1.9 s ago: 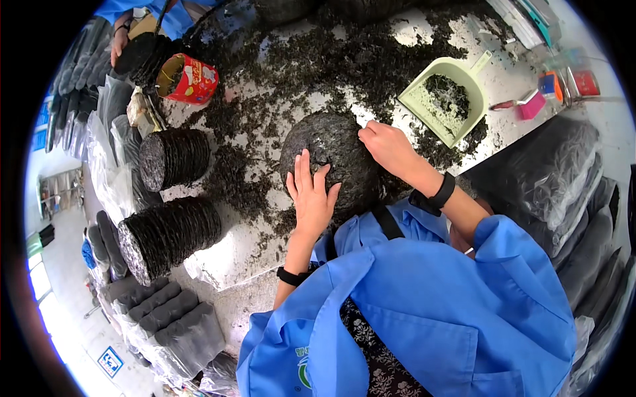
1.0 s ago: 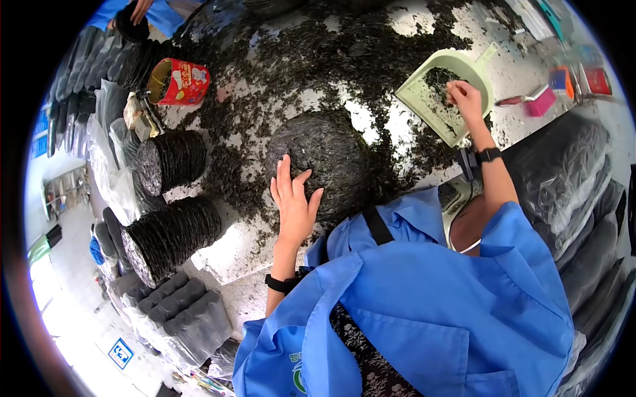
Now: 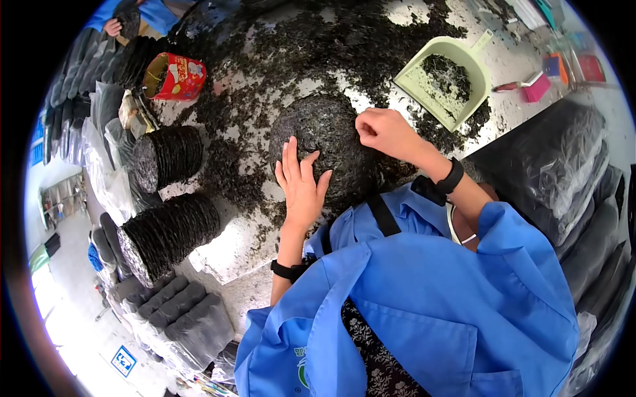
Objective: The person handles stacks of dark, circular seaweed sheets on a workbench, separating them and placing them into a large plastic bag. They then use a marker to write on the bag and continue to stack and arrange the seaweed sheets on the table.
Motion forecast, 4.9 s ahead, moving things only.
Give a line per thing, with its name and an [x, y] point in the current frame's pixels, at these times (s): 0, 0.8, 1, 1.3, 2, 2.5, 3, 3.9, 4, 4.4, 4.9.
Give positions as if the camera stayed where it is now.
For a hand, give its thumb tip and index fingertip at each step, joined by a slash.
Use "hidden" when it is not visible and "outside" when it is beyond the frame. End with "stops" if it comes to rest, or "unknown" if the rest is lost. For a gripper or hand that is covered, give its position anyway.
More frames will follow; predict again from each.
round dark seaweed sheet: [322, 149] [322, 149] [322, 149] [322, 149] [322, 149] [317, 143] [285, 141] [278, 160] [282, 148] [266, 154] [251, 167]
right hand: [364, 134]/[365, 129] [363, 133]/[361, 128] [364, 135]/[364, 132] [365, 130]/[364, 128] [432, 81]/[433, 85] [443, 88]/[445, 88] [407, 112]/[409, 105] [323, 139]/[318, 111] [322, 137]/[316, 122] [309, 156]/[316, 122] [314, 197]/[312, 186]

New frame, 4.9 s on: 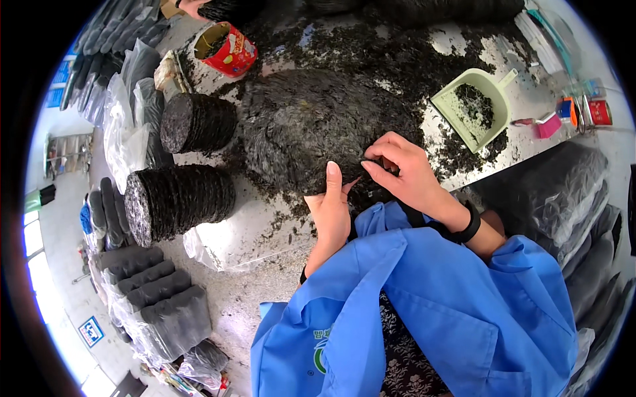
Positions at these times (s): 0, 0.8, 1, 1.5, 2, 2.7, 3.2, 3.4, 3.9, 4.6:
round dark seaweed sheet: [310, 132] [307, 129] [323, 126] [316, 127] [307, 129] [345, 127] [336, 117] [335, 117] [351, 126] [366, 146]
left hand: [330, 166]/[329, 154] [322, 160]/[327, 147] [328, 158]/[326, 146] [331, 157]/[326, 144] [335, 166]/[326, 153] [354, 157]/[350, 152] [342, 150]/[335, 149] [343, 151]/[335, 147] [351, 152]/[349, 152] [323, 170]/[333, 168]
right hand: [370, 168]/[371, 157] [379, 149]/[374, 149] [379, 160]/[374, 160] [384, 159]/[386, 150] [373, 169]/[374, 148] [391, 166]/[393, 167] [445, 136]/[448, 143] [478, 98]/[479, 104] [480, 112]/[479, 100] [413, 128]/[405, 114]

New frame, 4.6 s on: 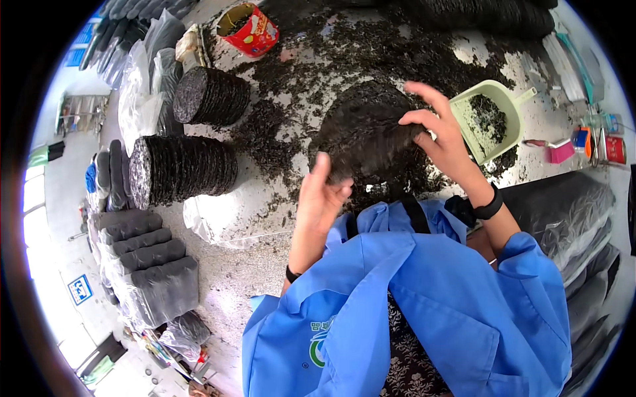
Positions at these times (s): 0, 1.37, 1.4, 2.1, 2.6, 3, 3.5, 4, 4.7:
round dark seaweed sheet: [366, 139] [298, 138] [286, 142] [269, 153] [280, 144] hidden hidden hidden hidden
round dark seaweed sheet: [364, 96] [364, 96] [364, 96] [364, 96] [418, 80] [340, 138] [248, 165] [253, 161] [257, 164]
round dark seaweed sheet: hidden hidden hidden hidden [364, 134] [364, 134] [364, 134] [364, 134] [381, 104]
left hand: [319, 157]/[330, 156] [292, 172]/[285, 157] [283, 174]/[278, 160] [258, 184]/[263, 169] [257, 172]/[270, 156] [302, 155]/[300, 147] [232, 187]/[233, 177] [237, 185]/[244, 174] [238, 189]/[245, 178]
right hand: [414, 127]/[407, 112] [357, 196]/[344, 174] [365, 194]/[351, 167] [402, 170]/[388, 139] [454, 102]/[448, 100] [389, 143]/[381, 132] [381, 191]/[371, 146] [386, 157]/[393, 125] [423, 86]/[429, 85]

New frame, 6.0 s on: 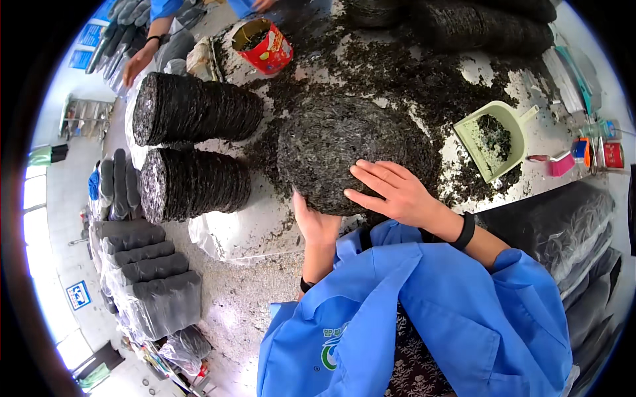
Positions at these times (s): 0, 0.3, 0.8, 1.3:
round dark seaweed sheet: [341, 155] [309, 159] [271, 175] [297, 162]
round dark seaweed sheet: [415, 149] [415, 149] [415, 149] [424, 102]
left hand: [295, 186]/[311, 165] [290, 191]/[294, 177] [255, 208]/[258, 193] [278, 191]/[287, 174]
right hand: [374, 198]/[352, 191] [393, 185]/[380, 174] [403, 203]/[393, 166] [463, 124]/[455, 117]

